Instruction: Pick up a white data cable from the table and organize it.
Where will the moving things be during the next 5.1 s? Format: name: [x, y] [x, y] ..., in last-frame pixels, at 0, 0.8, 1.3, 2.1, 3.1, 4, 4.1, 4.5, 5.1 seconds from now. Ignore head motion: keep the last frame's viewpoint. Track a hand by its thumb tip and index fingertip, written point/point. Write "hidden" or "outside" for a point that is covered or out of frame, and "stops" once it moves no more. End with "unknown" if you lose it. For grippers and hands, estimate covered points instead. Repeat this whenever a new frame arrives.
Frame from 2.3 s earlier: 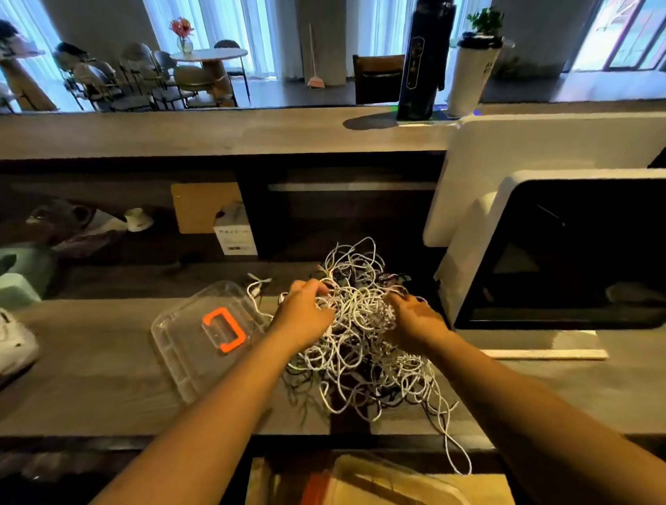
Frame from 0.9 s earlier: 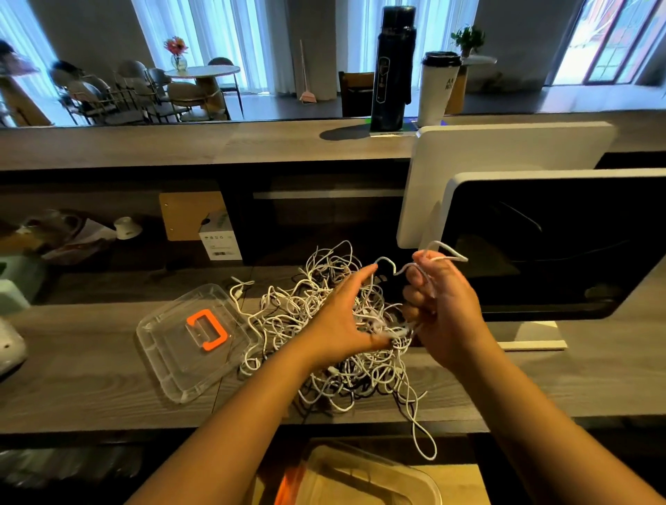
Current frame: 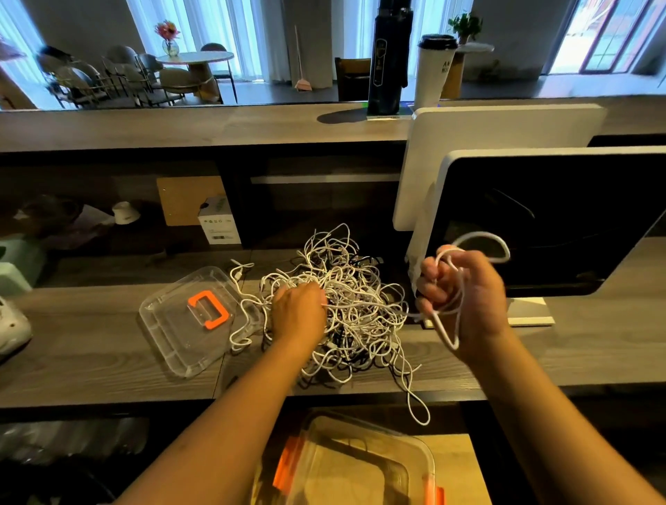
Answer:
white data cable: [456, 286] [376, 303] [372, 312] [370, 311] [369, 304] [362, 300] [363, 305] [371, 325] [378, 306]
left hand: [313, 291]/[321, 301] [354, 271]/[354, 273] [350, 286]/[345, 290] [367, 282]/[360, 285] [350, 298]/[334, 298] [361, 295]/[361, 309] [363, 298]/[360, 310] [354, 328]/[373, 313] [371, 320]/[382, 294]
right hand: [432, 251]/[438, 255] [371, 306]/[367, 320] [387, 332]/[393, 284] [354, 328]/[357, 309] [380, 307]/[375, 322] [384, 332]/[394, 274] [386, 335]/[394, 262] [371, 331]/[370, 336] [396, 294]/[400, 301]

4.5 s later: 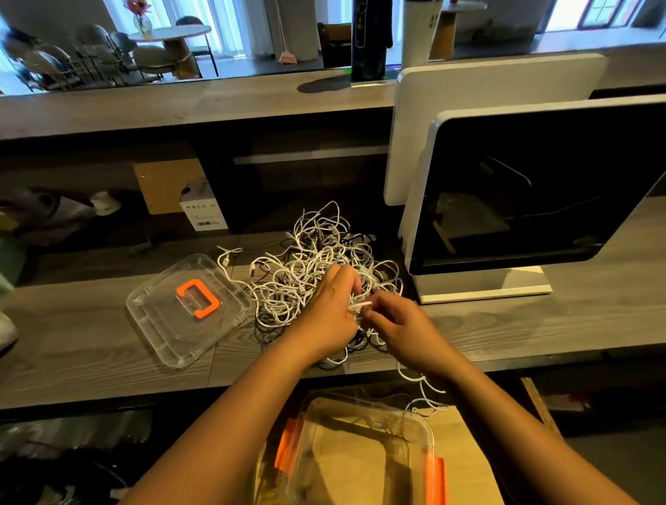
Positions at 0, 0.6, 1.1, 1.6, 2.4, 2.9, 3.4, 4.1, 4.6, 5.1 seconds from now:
white data cable: [361, 306] [367, 285] [351, 340] [412, 322] [340, 345] [355, 306] [325, 340] [357, 288] [325, 330] [359, 289]
left hand: [344, 310]/[363, 294] [361, 301]/[372, 273] [351, 255]/[354, 277] [415, 314]/[388, 341] [340, 293]/[343, 300] [334, 331]/[353, 307] [342, 258]/[340, 272] [341, 309]/[356, 295] [334, 247]/[339, 255] [350, 308]/[323, 315]
right hand: [362, 312]/[362, 317] [386, 272]/[390, 279] [352, 352]/[354, 360] [407, 313]/[407, 320] [341, 352]/[340, 357] [365, 287]/[371, 291] [322, 350]/[319, 360] [364, 270]/[368, 276] [310, 341]/[318, 350] [374, 283]/[376, 286]

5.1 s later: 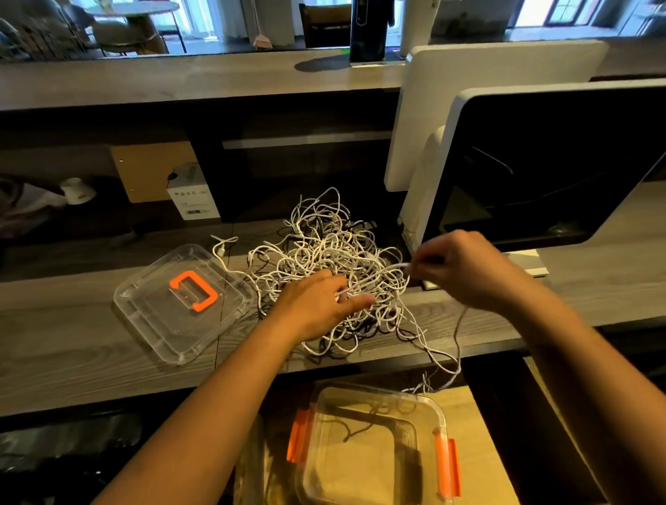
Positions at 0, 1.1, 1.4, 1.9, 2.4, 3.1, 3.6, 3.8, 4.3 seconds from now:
white data cable: [383, 274] [389, 280] [387, 273] [352, 321] [373, 281] [349, 314] [377, 285] [378, 274] [360, 307]
left hand: [376, 293]/[343, 302] [378, 286]/[352, 276] [360, 306]/[373, 294] [349, 251]/[346, 254] [342, 299]/[354, 276] [346, 240]/[346, 247] [354, 317]/[346, 282] [367, 279]/[383, 258] [374, 270]/[364, 291]
right hand: [400, 267]/[401, 270] [396, 277]/[400, 290] [414, 249]/[410, 261] [355, 335]/[354, 339] [393, 265]/[400, 268] [342, 329]/[346, 338] [406, 268]/[410, 283] [403, 273]/[402, 297] [354, 320]/[354, 325]

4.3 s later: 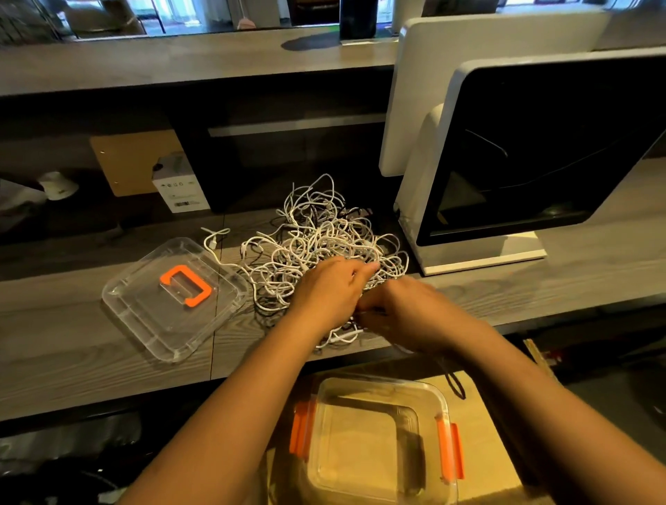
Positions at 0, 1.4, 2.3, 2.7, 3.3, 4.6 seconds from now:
white data cable: [360, 297] [358, 283] [363, 303] [360, 305] [378, 283] [393, 316]
left hand: [373, 258]/[363, 280] [355, 264]/[376, 262] [351, 258]/[368, 254] [362, 261]/[387, 286] [381, 286]/[387, 288] [381, 306]/[381, 316]
right hand: [354, 310]/[354, 315] [424, 278]/[417, 271] [355, 321]/[347, 326] [343, 325]/[355, 295] [375, 279]/[396, 279] [389, 259]/[372, 259]

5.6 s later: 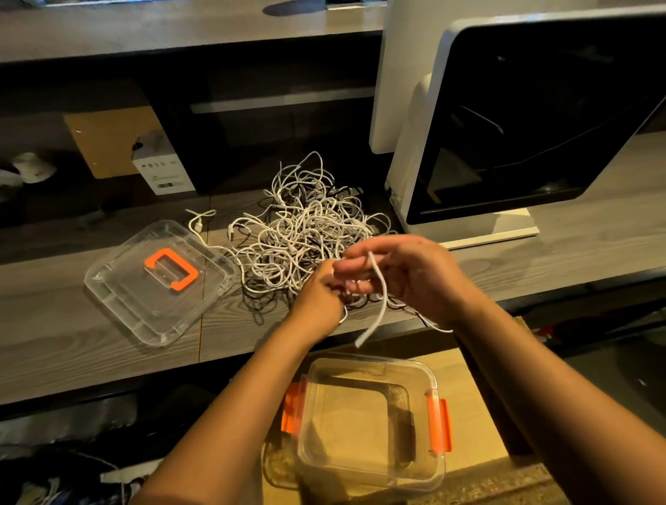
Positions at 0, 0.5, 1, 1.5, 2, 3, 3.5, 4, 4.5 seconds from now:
white data cable: [359, 294] [381, 299] [337, 270] [326, 281] [330, 288] [349, 300] [353, 307] [366, 313] [356, 324]
left hand: [333, 286]/[345, 261] [369, 290]/[392, 288] [329, 281]/[332, 259] [322, 282]/[330, 276] [314, 296]/[317, 287] [339, 306]/[351, 301] [340, 314]/[350, 307] [351, 309]/[365, 311] [352, 324]/[365, 320]
right hand: [372, 260]/[341, 260] [371, 242]/[369, 253] [356, 282]/[347, 283] [354, 277]/[346, 273] [348, 289]/[338, 275] [351, 303]/[339, 277] [365, 306]/[339, 291] [361, 290]/[361, 275] [357, 277]/[359, 279]

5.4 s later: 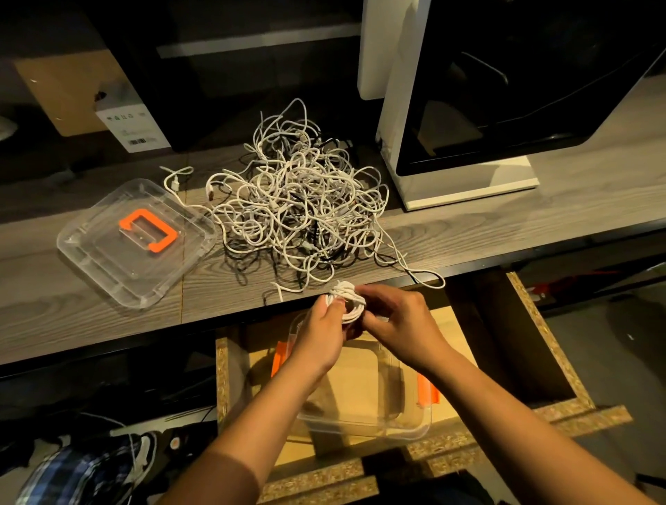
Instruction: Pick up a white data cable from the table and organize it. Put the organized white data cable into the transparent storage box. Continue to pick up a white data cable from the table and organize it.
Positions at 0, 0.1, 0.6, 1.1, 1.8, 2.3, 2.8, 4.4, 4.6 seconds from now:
white data cable: [346, 302] [345, 302] [344, 303] [353, 303] [356, 357] [354, 359] [356, 349] stops
white data cable: [288, 288] [288, 288] [288, 288] [288, 288] [288, 288] [288, 288] [288, 295] [395, 245] [371, 257]
left hand: [338, 300]/[354, 294] [336, 300]/[350, 295] [337, 304]/[346, 298] [348, 301]/[357, 295] [344, 347]/[342, 342] [345, 363]/[351, 354] [273, 293]/[279, 292] [357, 245]/[359, 238] [357, 241]/[358, 232]
right hand: [359, 311]/[348, 289] [357, 318]/[348, 293] [358, 322]/[359, 309] [356, 321]/[366, 308] [363, 363]/[368, 356] [365, 378]/[359, 370] [337, 309]/[331, 307] [376, 231]/[391, 224] [368, 255]/[377, 260]

